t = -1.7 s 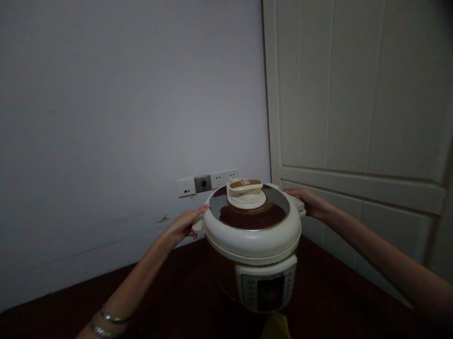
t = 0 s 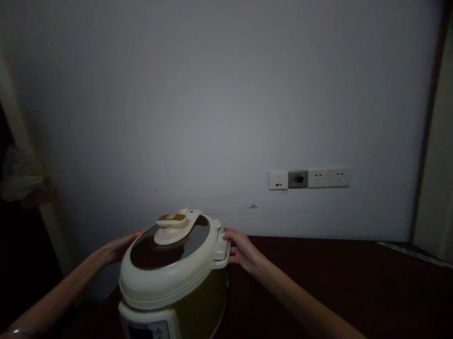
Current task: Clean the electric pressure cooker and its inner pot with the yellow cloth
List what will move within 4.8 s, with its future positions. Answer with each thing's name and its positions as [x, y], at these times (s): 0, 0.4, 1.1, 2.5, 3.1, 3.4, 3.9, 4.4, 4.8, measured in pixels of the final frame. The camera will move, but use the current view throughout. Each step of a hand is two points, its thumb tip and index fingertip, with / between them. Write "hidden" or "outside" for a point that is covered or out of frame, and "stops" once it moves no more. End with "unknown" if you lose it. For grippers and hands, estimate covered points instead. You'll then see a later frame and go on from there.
electric pressure cooker body: [177, 301] [175, 304] [176, 312] stops
right hand: [225, 239]/[222, 230] [224, 239]/[223, 231] [269, 254]/[263, 247] outside outside outside outside outside/[318, 330] [236, 248]/[231, 256]

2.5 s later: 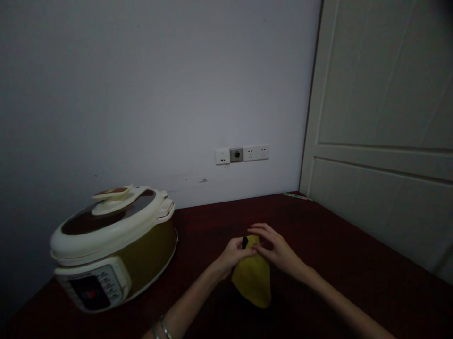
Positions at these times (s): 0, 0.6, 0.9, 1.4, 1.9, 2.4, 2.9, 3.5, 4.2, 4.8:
electric pressure cooker body: [119, 264] [119, 264] [119, 264] [119, 264] [119, 264] [119, 264] [120, 258] [124, 259] [143, 241] [150, 238]
white and brown cooker lid: [110, 215] [110, 215] [110, 215] [110, 215] [110, 215] [110, 215] [113, 216] [114, 218] [146, 193] [169, 192]
yellow cloth: [253, 274] [241, 265] [241, 276] [242, 282] [219, 277] [219, 277] [219, 277] hidden hidden hidden
left hand: [259, 253]/[258, 245] [223, 251]/[225, 247] [207, 268]/[213, 253] [218, 316]/[234, 291] [187, 310]/[210, 279] [74, 184]/[70, 186] [98, 206]/[96, 216] [92, 219]/[96, 224] [116, 202]/[120, 210] unknown
right hand: [255, 246]/[249, 235] [256, 245]/[256, 246] [258, 259]/[249, 248] [264, 288]/[254, 261] [236, 268]/[228, 243] [173, 205]/[171, 214] [164, 206]/[160, 220] [164, 205]/[163, 215] [194, 178]/[196, 187] [210, 181]/[214, 192]

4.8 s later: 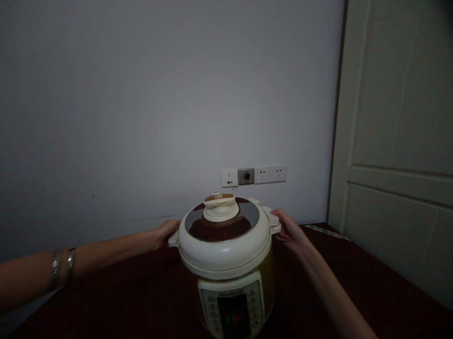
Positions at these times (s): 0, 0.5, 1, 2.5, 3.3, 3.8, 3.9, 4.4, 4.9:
right hand: [271, 213]/[278, 226] [269, 216]/[275, 227] [270, 215]/[272, 229] [301, 247]/[298, 243] [301, 246]/[297, 244] [301, 246]/[297, 244] [301, 246]/[296, 243] [301, 242]/[296, 239] [277, 220]/[270, 205]

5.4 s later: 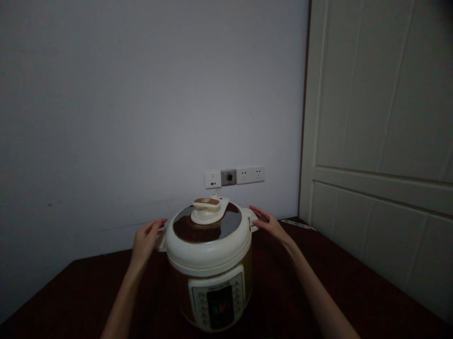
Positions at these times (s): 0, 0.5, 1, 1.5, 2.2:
left hand: [162, 220]/[167, 220] [162, 228]/[165, 226] [167, 230]/[173, 232] stops
right hand: [253, 222]/[248, 208] [235, 198]/[232, 191] [191, 208]/[201, 201] [193, 209]/[201, 201] [197, 198]/[207, 194]

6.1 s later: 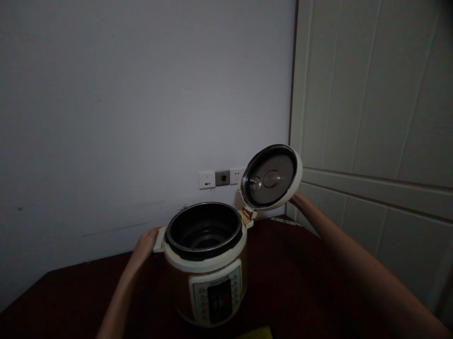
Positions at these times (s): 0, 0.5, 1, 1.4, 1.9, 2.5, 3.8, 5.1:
left hand: [159, 229]/[166, 233] [154, 227]/[162, 227] [147, 225]/[150, 225] [166, 201]/[165, 200] [179, 215]/[173, 210] [177, 229]/[172, 225] [173, 229]/[175, 227] [171, 210]/[171, 210]

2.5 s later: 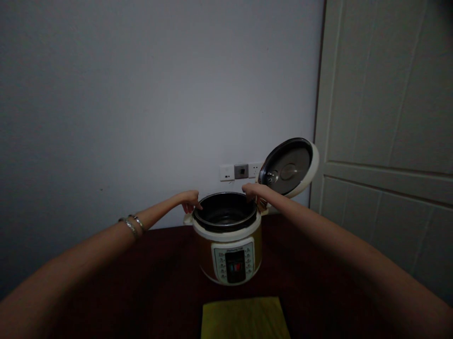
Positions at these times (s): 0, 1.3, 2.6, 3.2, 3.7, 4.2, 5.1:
orange inner pot: [225, 212] [225, 212] [225, 205] [222, 170] [199, 164] [139, 188] [95, 286]
left hand: [202, 210]/[198, 208] [199, 210]/[200, 209] [197, 194]/[197, 195] [191, 152]/[192, 154] [170, 143]/[167, 146] [99, 164]/[94, 166] [44, 278]/[37, 273]
right hand: [247, 207]/[245, 197] [243, 203]/[245, 202] [240, 184]/[242, 185] [249, 150]/[247, 148] [231, 144]/[233, 143] [175, 165]/[180, 162] [139, 246]/[145, 242]

